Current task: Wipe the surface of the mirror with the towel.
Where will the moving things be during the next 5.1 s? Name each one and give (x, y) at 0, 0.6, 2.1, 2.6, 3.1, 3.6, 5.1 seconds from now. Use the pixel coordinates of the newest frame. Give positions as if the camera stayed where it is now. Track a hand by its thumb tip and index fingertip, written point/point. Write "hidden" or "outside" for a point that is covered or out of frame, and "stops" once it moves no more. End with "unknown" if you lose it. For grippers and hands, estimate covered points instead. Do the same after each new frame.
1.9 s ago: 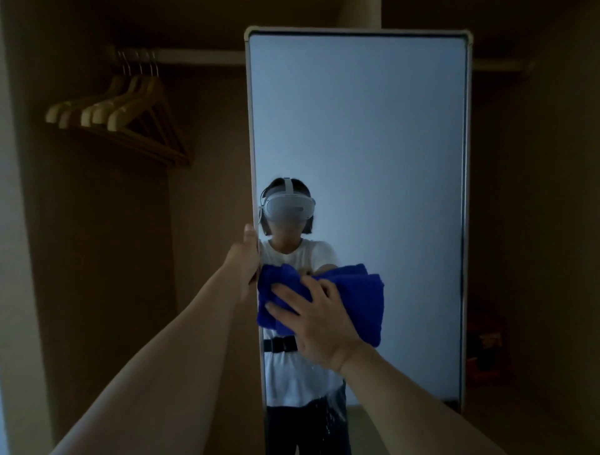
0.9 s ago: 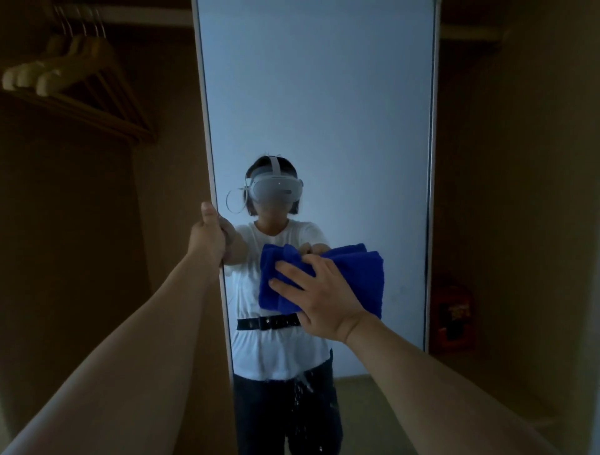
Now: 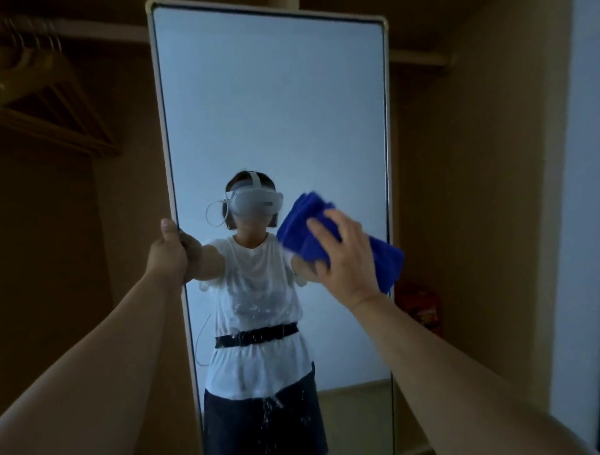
blue towel: (339, 242) (347, 278) (258, 395) (250, 305) (257, 369) (291, 329) (265, 453)
left hand: (164, 217)/(182, 239) (161, 217)/(182, 237) (175, 275)/(194, 302) (181, 274)/(209, 295) (177, 276)/(199, 304) (181, 295)/(206, 317) (187, 352)/(202, 359)
right hand: (314, 259)/(312, 227) (320, 287)/(327, 248) (234, 433)/(211, 409) (225, 322)/(203, 290) (233, 405)/(210, 385) (266, 349)/(247, 320) outside

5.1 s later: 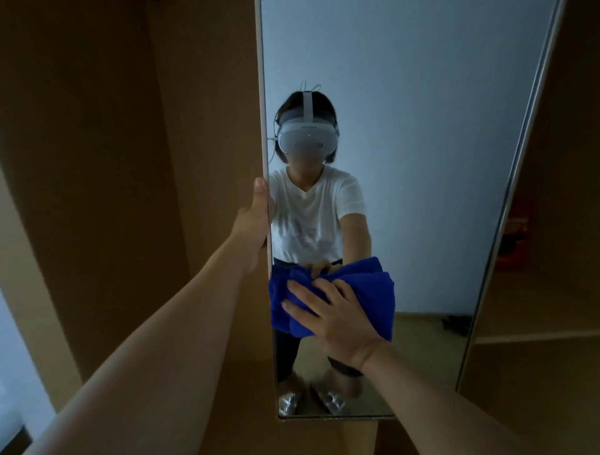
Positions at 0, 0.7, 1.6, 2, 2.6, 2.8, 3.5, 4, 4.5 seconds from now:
blue towel: (332, 299) (380, 261) (348, 324) (319, 402) (344, 429) (377, 430) (390, 387) (380, 448) (438, 392)
left hand: (259, 174)/(269, 204) (258, 239)/(282, 267) (264, 302)/(286, 313) (265, 301)/(275, 307) (265, 300)/(280, 324) (264, 300)/(276, 311) (263, 301)/(275, 320) (259, 295)/(265, 294) (258, 301)/(264, 301)
right hand: (312, 327)/(287, 303) (354, 270)/(339, 242) (317, 332)/(310, 307) (298, 422)/(280, 403) outside/(311, 436) outside/(340, 436) (367, 390)/(359, 365) (361, 453)/(349, 437) (438, 382)/(432, 355)

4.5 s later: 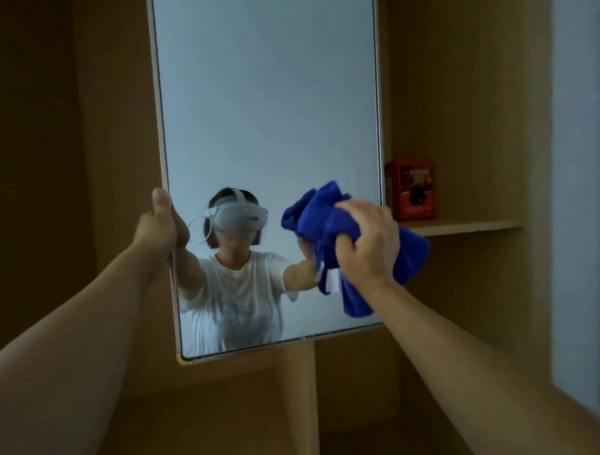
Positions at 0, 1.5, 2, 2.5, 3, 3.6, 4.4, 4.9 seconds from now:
blue towel: (352, 244) (301, 379) (277, 387) (268, 450) (277, 404) (260, 393) (335, 453) outside
right hand: (347, 227)/(338, 205) (294, 361)/(287, 340) (258, 370)/(250, 354) (244, 435)/(233, 421) (255, 399)/(244, 375) (230, 402)/(214, 369) (299, 415)/(289, 413) (270, 424)/(259, 388)

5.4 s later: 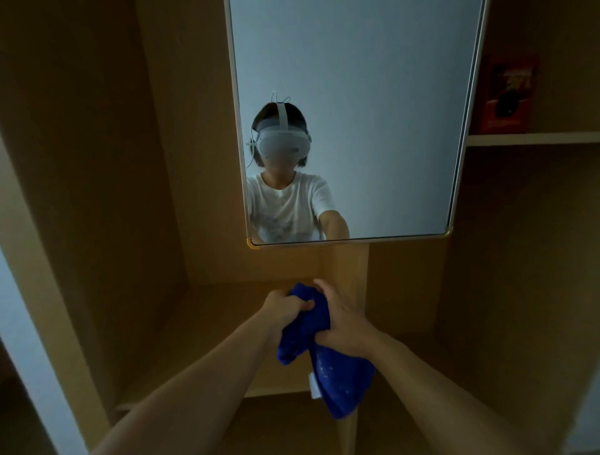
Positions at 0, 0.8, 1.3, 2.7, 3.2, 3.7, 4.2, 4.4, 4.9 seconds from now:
blue towel: (323, 349) (322, 340) (311, 341) (306, 352) (301, 347) (319, 362) (323, 361) (323, 352) (335, 317)
left hand: (316, 302)/(303, 299) (316, 306)/(306, 306) (299, 310)/(303, 312) (282, 328)/(301, 338) unknown
right hand: (311, 333)/(310, 281) (323, 322)/(319, 309) (318, 305)/(312, 296) (308, 310)/(302, 305) (316, 313)/(300, 305) (314, 345)/(319, 345) (316, 329)/(318, 340) (314, 322)/(322, 323) (331, 300)/(327, 271)

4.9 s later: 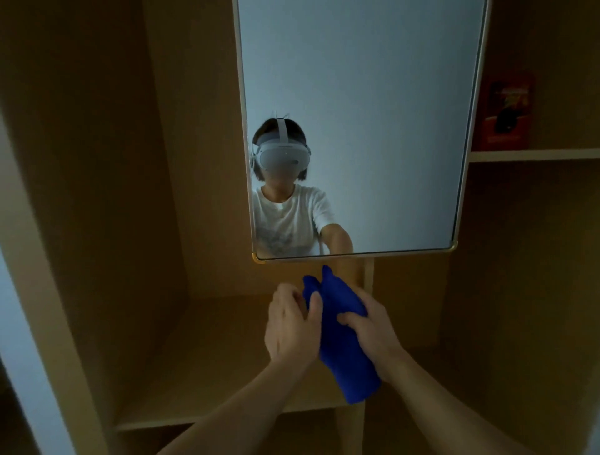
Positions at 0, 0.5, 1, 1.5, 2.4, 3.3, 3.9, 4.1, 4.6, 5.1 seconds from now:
blue towel: (341, 333) (311, 255) (339, 257) (396, 258) (398, 256) (424, 289) (358, 256) (352, 243) (315, 190) (313, 251)
left hand: (314, 288)/(305, 295) (246, 149)/(270, 175) (240, 157)/(265, 178) (239, 156)/(262, 180) (238, 160)/(261, 178) (235, 160)/(259, 181) (238, 158)/(264, 180) (239, 158)/(262, 180) (247, 157)/(269, 180) (244, 157)/(256, 179)
right hand: (336, 315)/(332, 285) (303, 278)/(276, 245) (341, 281)/(313, 256) (381, 290)/(371, 249) (387, 285)/(376, 249) (441, 267)/(470, 259) (323, 275)/(341, 230) (320, 276)/(325, 226) (295, 217)/(279, 175) (298, 280)/(278, 270)

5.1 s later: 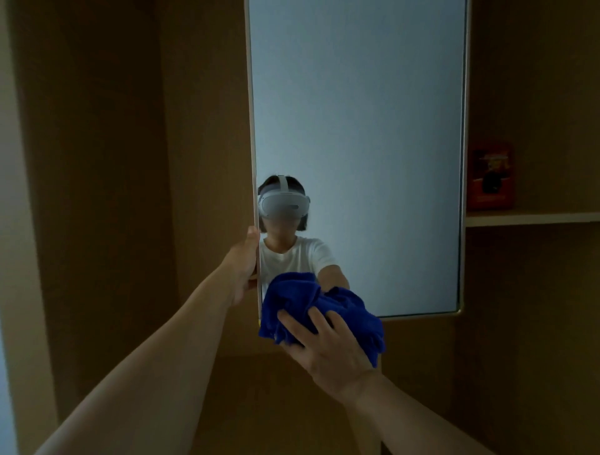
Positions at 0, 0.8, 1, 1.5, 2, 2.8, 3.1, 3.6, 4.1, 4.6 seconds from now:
blue towel: (320, 316) (320, 303) (319, 307) (351, 300) (363, 228) (309, 87) (309, 59) outside outside outside
left hand: (252, 224)/(262, 242) (253, 225)/(270, 251) (252, 225)/(270, 251) (251, 225)/(266, 249) (247, 225)/(263, 249) (244, 181)/(272, 201) (232, 37)/(260, 51) outside outside outside
right hand: (305, 348)/(284, 337) (309, 347)/(283, 320) (305, 355)/(282, 330) (341, 341)/(313, 320) (344, 256)/(328, 220) (302, 118)/(273, 94) (297, 78)/(272, 80) outside outside outside

